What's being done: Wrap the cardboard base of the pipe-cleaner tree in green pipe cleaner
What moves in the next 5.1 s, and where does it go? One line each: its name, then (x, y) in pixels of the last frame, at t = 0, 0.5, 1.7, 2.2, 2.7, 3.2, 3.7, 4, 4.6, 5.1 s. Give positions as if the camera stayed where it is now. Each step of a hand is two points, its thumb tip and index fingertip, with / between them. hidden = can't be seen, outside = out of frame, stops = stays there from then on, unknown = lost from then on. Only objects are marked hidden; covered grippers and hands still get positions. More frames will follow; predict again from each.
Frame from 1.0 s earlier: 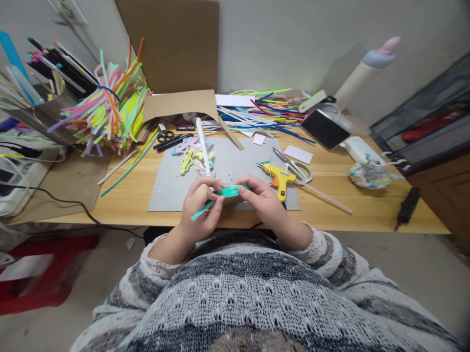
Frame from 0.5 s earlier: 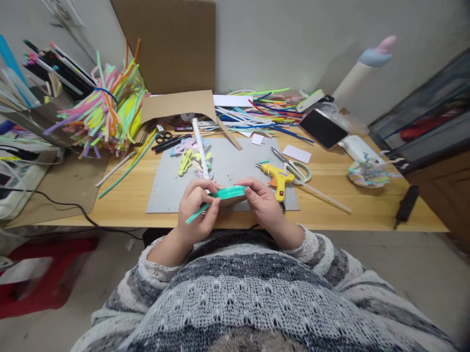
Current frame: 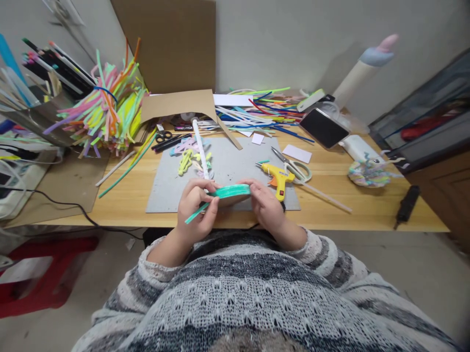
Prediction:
pipe-cleaner tree with round green cardboard base: (231, 192) (227, 189) (237, 202) (236, 192) (245, 189) (276, 146) (265, 166) (241, 182) (236, 181) (228, 172)
left hand: (218, 200)/(215, 205) (220, 187)/(221, 195) (238, 211)/(234, 202) (234, 207)/(219, 183) (224, 199)/(223, 191) (237, 199)/(229, 176) (234, 200)/(220, 170) (233, 202)/(229, 179) (219, 192)/(220, 166) (211, 176)/(219, 169)
right hand: (250, 185)/(238, 186) (237, 186)/(233, 184) (246, 206)/(249, 201) (259, 186)/(260, 184) (278, 183)/(273, 182) (294, 148)/(278, 143) (314, 166)/(302, 160) (263, 196)/(262, 188) (250, 197)/(250, 187) (225, 192)/(226, 188)

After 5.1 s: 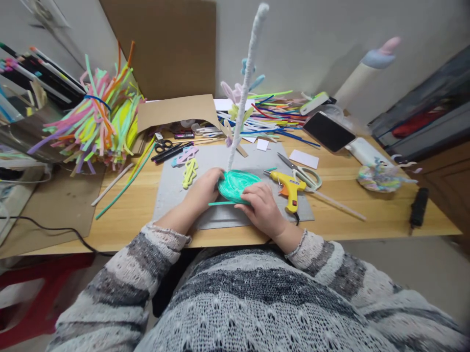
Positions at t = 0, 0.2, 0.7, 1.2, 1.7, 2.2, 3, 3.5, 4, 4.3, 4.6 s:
pipe-cleaner tree with round green cardboard base: (238, 184) (237, 185) (235, 183) (236, 181) (237, 183) (234, 185) (228, 207) (227, 195) (225, 196) stops
long green pipe cleaner: (128, 187) (128, 187) (105, 210) (170, 197) (195, 210) (209, 187) (199, 221) (207, 212) (193, 196) (190, 198) (188, 199)
left hand: (218, 188)/(227, 181) (197, 188)/(205, 180) (141, 172)/(138, 174) (155, 217)/(156, 209) (185, 224)/(188, 223) (209, 197)/(217, 188) (199, 227)/(212, 207) (203, 221)/(217, 201) (195, 202)/(204, 186) (194, 203)/(203, 188) (191, 203)/(200, 190)
right hand: (238, 207)/(238, 203) (236, 208)/(235, 209) (234, 209)/(233, 205) (224, 213)/(221, 208) (220, 215)/(215, 207) (237, 208)/(235, 186) (245, 221)/(233, 205) (250, 193)/(235, 192) (250, 201)/(245, 182) (232, 233)/(217, 219) (237, 240)/(227, 235)

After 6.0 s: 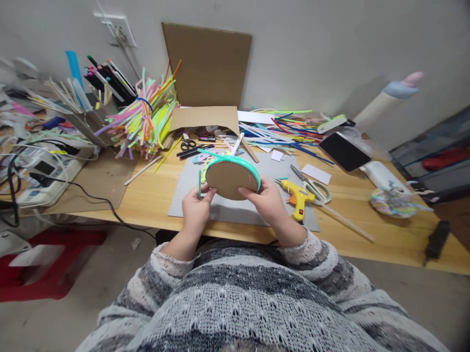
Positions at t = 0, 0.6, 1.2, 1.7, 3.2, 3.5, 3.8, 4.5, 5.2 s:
pipe-cleaner tree with round green cardboard base: (232, 176) (232, 179) (233, 174) (233, 176) (233, 181) (232, 180) (235, 181) (235, 180) (240, 188)
long green pipe cleaner: (200, 186) (205, 190) (240, 189) (232, 191) (207, 175) (193, 169) (211, 204) (149, 176) (197, 217)
left hand: (214, 188)/(212, 188) (219, 183)/(216, 191) (242, 187)/(245, 182) (232, 186)/(233, 188) (217, 172)/(217, 175) (205, 169)/(206, 174) (205, 168)/(205, 176) (162, 182)/(157, 174) (206, 188)/(205, 184)
right hand: (239, 189)/(240, 177) (238, 192)/(239, 181) (237, 194)/(238, 187) (238, 194)/(239, 185) (237, 195)/(240, 184) (238, 194)/(240, 184) (239, 194)/(240, 183) (241, 192)/(243, 184) (251, 202)/(251, 191)

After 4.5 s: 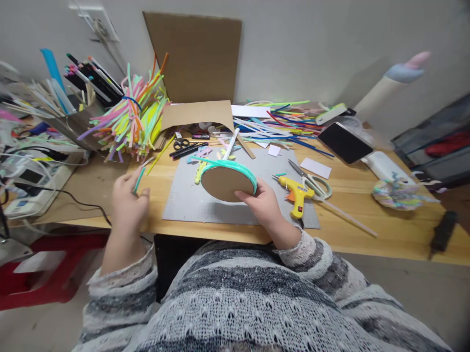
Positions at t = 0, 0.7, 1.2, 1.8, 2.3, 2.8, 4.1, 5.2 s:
pipe-cleaner tree with round green cardboard base: (228, 180) (235, 188) (225, 171) (228, 185) stops
long green pipe cleaner: (138, 181) (190, 222) (210, 179) (192, 220) (164, 189) (170, 197) (203, 187) (225, 172)
left hand: (152, 186)/(147, 178) (197, 191)/(198, 186) (216, 184)/(220, 193) (209, 174)/(213, 176) (165, 191)/(175, 185) (176, 198)/(177, 194) (203, 184)/(207, 189) (231, 172)/(224, 170)
right hand: (235, 193)/(238, 184) (247, 202)/(247, 190) (219, 182)/(215, 183) (230, 176)/(225, 176) stops

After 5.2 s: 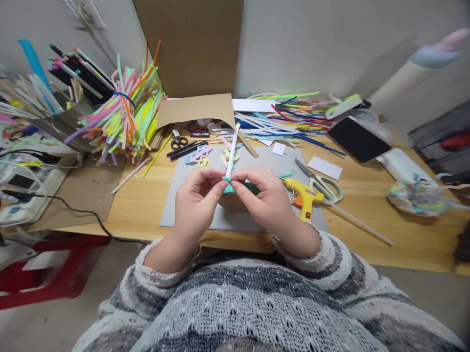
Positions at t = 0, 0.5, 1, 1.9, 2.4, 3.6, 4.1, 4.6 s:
long green pipe cleaner: (225, 180) (226, 181) (226, 180) (230, 189) (225, 191) (220, 193) (131, 203) (217, 195)
left hand: (232, 181)/(224, 177) (235, 185)/(226, 181) (231, 184)/(225, 182) (222, 195)/(234, 190) (222, 192)/(229, 191) (215, 195)/(221, 191) (219, 195)/(220, 193) (212, 203)/(209, 214)
right hand: (232, 184)/(228, 186) (231, 183)/(227, 186) (229, 184)/(227, 189) (232, 182)/(230, 192) (227, 187)/(226, 191) (223, 192)/(222, 197) (223, 191)/(227, 197) (220, 201)/(218, 207)

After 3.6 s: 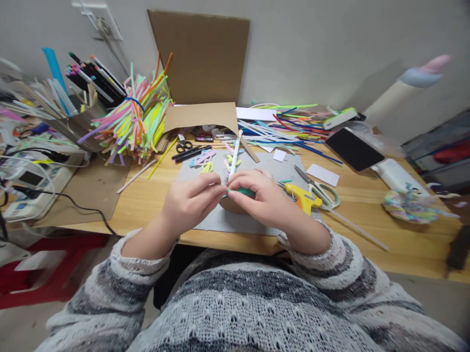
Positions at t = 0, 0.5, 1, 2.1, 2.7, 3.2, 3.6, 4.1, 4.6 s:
pipe-cleaner tree with round green cardboard base: (233, 200) (240, 198) (230, 190) (232, 197) (232, 197) (232, 197) (237, 197) (234, 194) (232, 196)
long green pipe cleaner: (225, 194) (144, 200) (223, 196) (117, 208) (138, 179) (144, 167) (135, 168) (162, 189) (138, 183)
left hand: (221, 196)/(227, 191) (225, 196)/(226, 194) (218, 203)/(214, 214) (219, 191)/(218, 193) (215, 192)/(211, 197) (216, 191)/(215, 191) (219, 189)/(216, 190) (218, 192)/(213, 199) (212, 189)/(210, 190)
right hand: (229, 193)/(228, 198) (228, 192)/(232, 198) (225, 202)/(223, 207) (227, 190)/(227, 198) (225, 189)/(223, 197) (223, 190)/(226, 197) (225, 190)/(230, 197) (225, 192)/(227, 200) (223, 187)/(223, 193)

